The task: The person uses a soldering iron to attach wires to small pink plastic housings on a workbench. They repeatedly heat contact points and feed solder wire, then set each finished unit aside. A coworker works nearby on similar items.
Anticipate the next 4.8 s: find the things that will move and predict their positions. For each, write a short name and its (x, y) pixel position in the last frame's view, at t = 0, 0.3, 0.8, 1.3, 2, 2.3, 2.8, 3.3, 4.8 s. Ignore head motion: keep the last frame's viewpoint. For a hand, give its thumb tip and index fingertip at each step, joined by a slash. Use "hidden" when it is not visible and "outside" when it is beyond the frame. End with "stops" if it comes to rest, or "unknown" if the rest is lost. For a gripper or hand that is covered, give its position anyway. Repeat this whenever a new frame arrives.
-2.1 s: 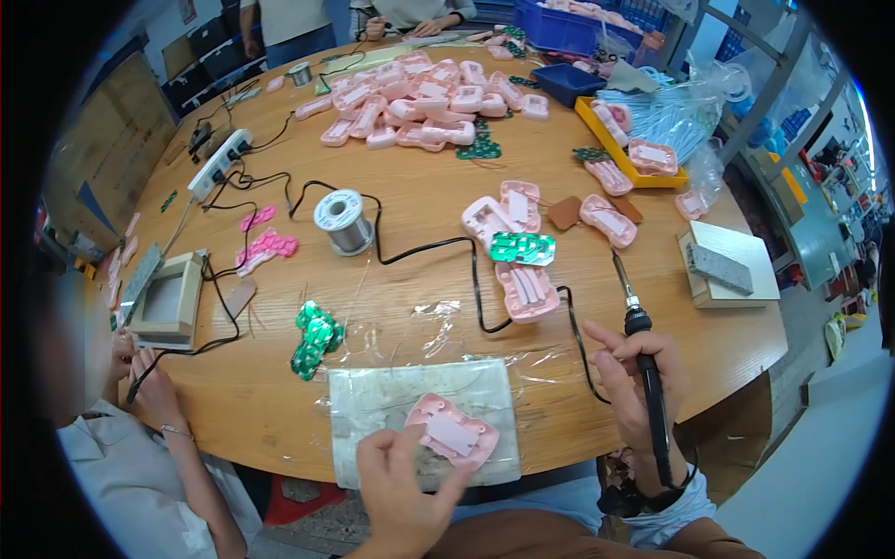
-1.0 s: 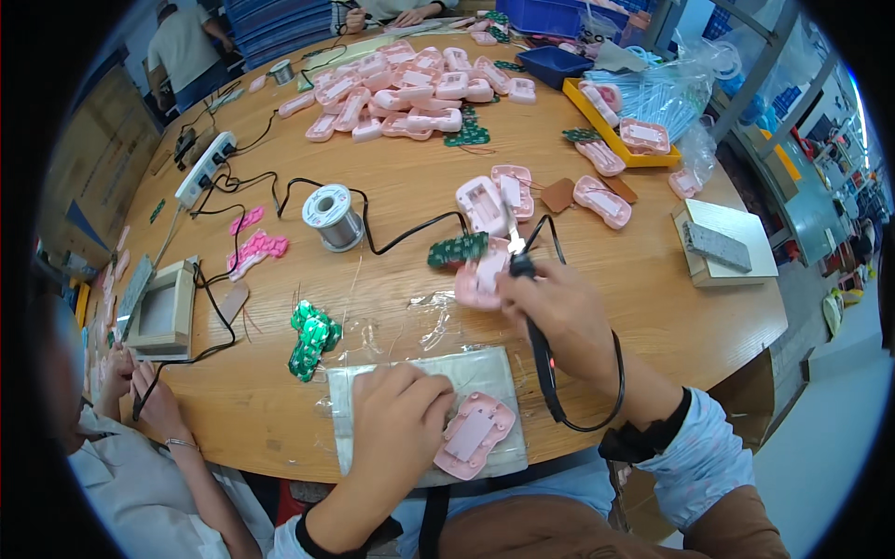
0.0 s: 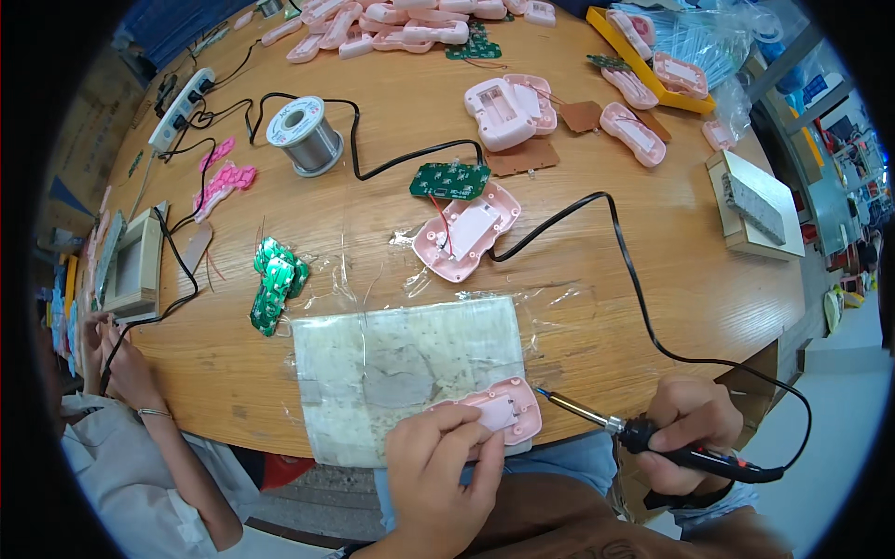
black soldering iron: (657, 440) (639, 455) (631, 453) (637, 449) (636, 444) (633, 444) (635, 459) (631, 465) (623, 377)
pink plastic housing: (489, 415) (489, 415) (489, 416) (491, 416) (495, 415) (495, 414) (495, 414) (494, 415) (476, 457)
thin solder wire: (365, 314) (365, 314) (363, 317) (365, 316) (365, 313) (366, 313) (368, 312) (367, 312) (438, 330)
left hand: (496, 437)/(486, 431) (492, 440)/(484, 433) (492, 439)/(486, 433) (494, 439)/(488, 432) (494, 435)/(485, 429) (495, 435)/(487, 430) (495, 444)/(487, 440) (494, 437)/(485, 430) (403, 457)/(392, 471)
right hand: (625, 462)/(654, 440) (612, 474)/(630, 462) (607, 468)/(624, 463) (610, 465)/(631, 454) (610, 460)/(632, 449) (613, 461)/(634, 450) (611, 473)/(632, 465) (612, 475)/(628, 470) (513, 442)/(556, 380)

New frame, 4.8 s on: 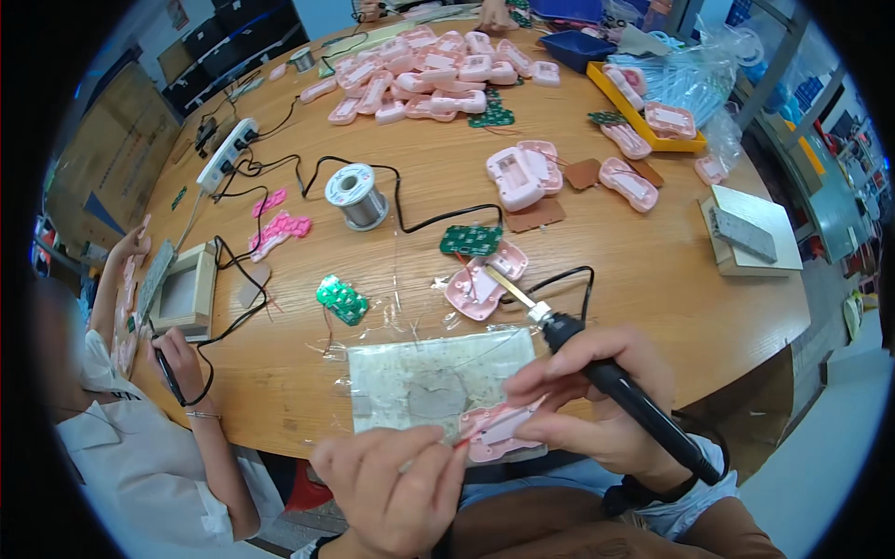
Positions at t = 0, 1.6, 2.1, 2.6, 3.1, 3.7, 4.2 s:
black soldering iron: (601, 370) (638, 456) (642, 451) (634, 448) (640, 441) (635, 444) (656, 431)
pink plastic housing: (499, 430) (520, 418) (521, 417) (536, 417) stops
left hand: (443, 444)/(436, 450) (520, 443)/(513, 438) (519, 442)/(512, 438) (520, 425)/(510, 427) (521, 425)/(504, 426) stops
right hand: (526, 421)/(554, 373) (617, 473)/(634, 457) (620, 468)/(639, 451) (615, 464)/(630, 449) (622, 456)/(638, 443) (619, 458)/(634, 444) (634, 445)/(657, 431)

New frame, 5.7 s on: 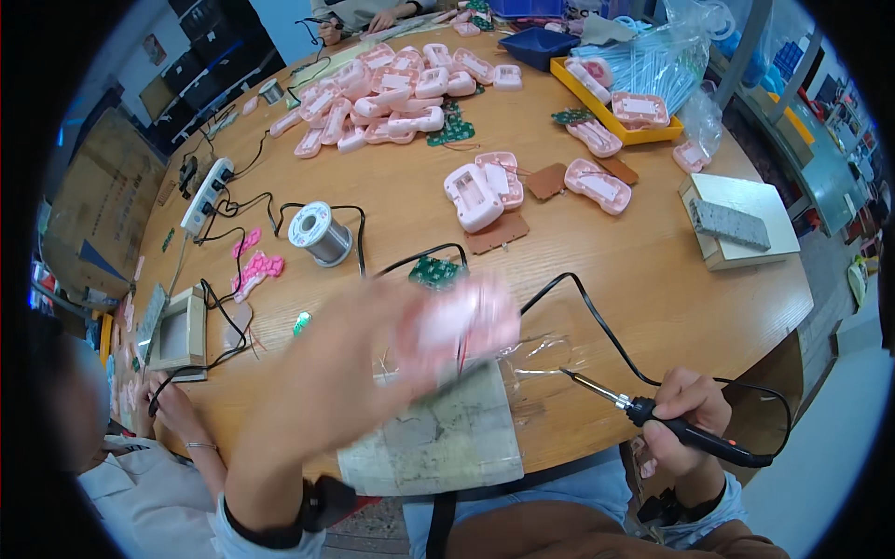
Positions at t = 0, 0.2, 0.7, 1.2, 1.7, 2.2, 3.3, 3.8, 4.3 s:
black soldering iron: (664, 421) (667, 418) (662, 410) (656, 402) (653, 396) (648, 387) (653, 418) (655, 415) (558, 410)
pink plastic housing: (456, 324) (450, 171) (402, 175) (410, 186) (474, 150) (507, 181) stops
pink housing with wired circuit board: (436, 274) (436, 274) (430, 238) (579, 166) stops
pink plastic housing: hidden hidden hidden hidden hidden (399, 115) (468, 454) stops
green circuit board with wires: (441, 384) (505, 171) (428, 155) (428, 155) (493, 126) (543, 161) stops
thin solder wire: (440, 382) (440, 382) (440, 382) (440, 382) (440, 382) (440, 382) (440, 382) (375, 348) (398, 383)
left hand: (429, 387)/(428, 304) (437, 316)/(410, 243) (421, 292)/(391, 242) (418, 206)/(397, 164) (473, 163)/(440, 104) (413, 139)/(415, 119) (469, 488)/(419, 441) (485, 369)/(473, 348) (490, 455)/(490, 425)
right hand: (640, 431)/(664, 414) (643, 424)/(666, 409) (637, 417)/(659, 401) (632, 409)/(649, 394) (626, 403)/(645, 389) (624, 394)/(643, 374) (636, 423)/(656, 408) (639, 422)/(662, 404) (528, 442)/(518, 429)

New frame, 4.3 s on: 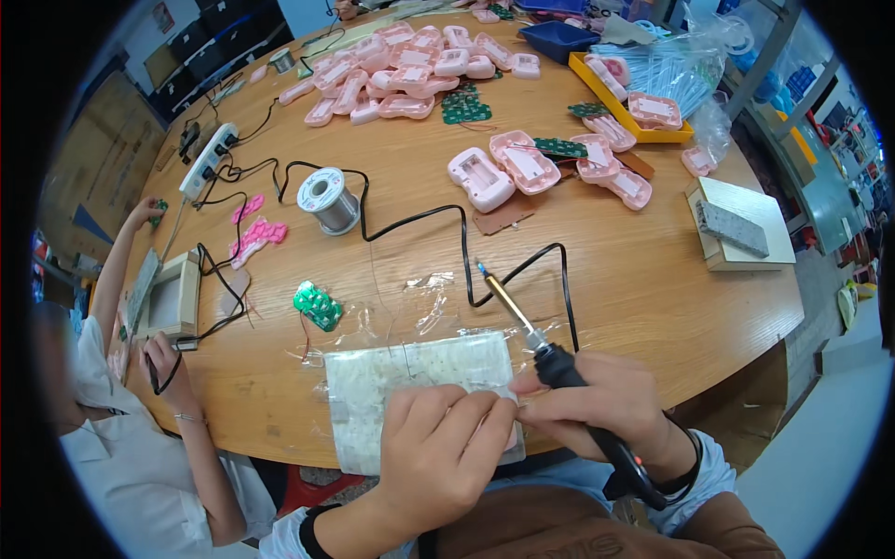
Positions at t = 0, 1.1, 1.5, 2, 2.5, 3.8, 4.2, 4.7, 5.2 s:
black soldering iron: (571, 389) (614, 460) (601, 468) (613, 469) (597, 488) (660, 419) (653, 429) (591, 423) (627, 432)
pink plastic housing: (503, 412) (484, 434) (481, 435) (481, 437) (481, 438) (480, 428) stops
green circuit board with wires: (317, 306) (317, 306) (317, 306) (317, 306) (317, 306) (322, 343) (408, 452) hidden hidden
thin solder wire: (406, 356) (390, 356) (388, 355) (389, 358) (390, 359) hidden hidden (476, 351) (476, 351)
left hand: (499, 434)/(503, 401) (478, 445)/(473, 438) (477, 446)/(472, 440) (479, 452)/(473, 446) (481, 454)/(475, 449) (310, 358)/(315, 346) (385, 436)/(396, 420) (510, 474)/(508, 465) (484, 474)/(480, 467)
right hand: (538, 421)/(532, 406) (593, 478)/(620, 453) (578, 485)/(595, 468) (585, 490)/(602, 472) (577, 501)/(592, 489) (646, 435)/(675, 414) (640, 442)/(670, 421) (528, 464)/(555, 438) (592, 471)/(628, 428)

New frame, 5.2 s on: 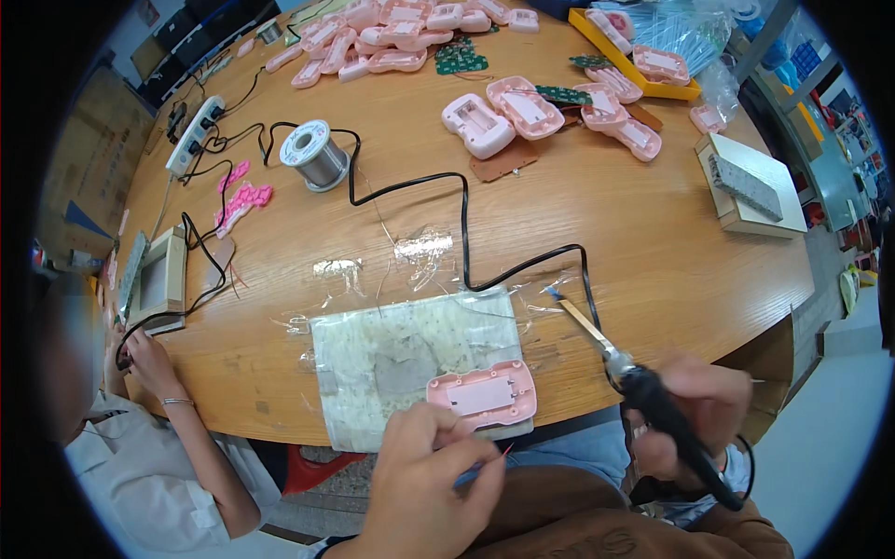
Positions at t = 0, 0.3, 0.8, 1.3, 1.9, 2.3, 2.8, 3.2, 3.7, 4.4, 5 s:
black soldering iron: (652, 401) (647, 447) (627, 446) (626, 437) (623, 444) (636, 433) (635, 429) (621, 431) (645, 409) (670, 401) (681, 368)
pink plastic housing: (481, 395) (500, 392) (500, 396) (499, 396) (498, 399) (499, 400) (498, 402) (498, 403) (498, 404) (477, 403) (584, 128)
left hand: (487, 451)/(483, 442) (502, 413)/(495, 410) (503, 414)/(498, 415) (503, 411)/(496, 416) (501, 415)/(499, 416) (503, 413)/(499, 416) (502, 413)/(499, 414) (504, 409)/(501, 414) (498, 411)/(494, 415) (490, 422)/(475, 376) (419, 66)/(406, 59)
right hand: (611, 447)/(654, 395) (620, 468)/(642, 447) (605, 462)/(622, 448) (604, 452)/(622, 437) (602, 462)/(617, 442) (616, 455)/(634, 431) (615, 450)/(634, 426) (600, 450)/(613, 431) (624, 426)/(646, 409) (644, 415)/(671, 397) (656, 379)/(680, 358)

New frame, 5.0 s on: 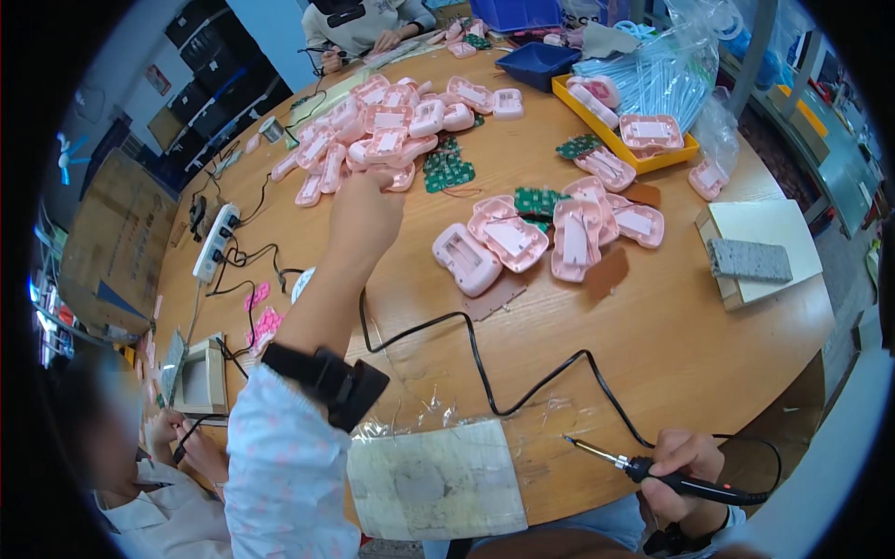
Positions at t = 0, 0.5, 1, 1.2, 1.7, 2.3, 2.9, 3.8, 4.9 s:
black soldering iron: (661, 477) (660, 456) (671, 475) (671, 481) (661, 488) (653, 495) (598, 531) (563, 537) (577, 542)
pink plastic housing: (392, 179) (405, 192) (471, 498) (471, 501) (459, 505) (459, 505) (474, 501) stops
thin solder wire: hidden hidden hidden hidden (385, 399) (396, 420) (443, 455) stops
left hand: (405, 194)/(392, 184) (410, 188)/(406, 178) (488, 525)/(485, 516) (456, 487)/(450, 477) (387, 418)/(377, 411) (382, 418)/(382, 417) (467, 510)/(460, 509) (467, 505)/(460, 504) (473, 512)/(466, 508)
right hand: (637, 487)/(660, 468) (638, 468)/(661, 449) (653, 486)/(677, 466) (654, 490)/(677, 471) (641, 495)/(664, 477) (631, 501)/(652, 487) (580, 541)/(594, 526) (550, 544)/(553, 542) (562, 553)/(569, 548)

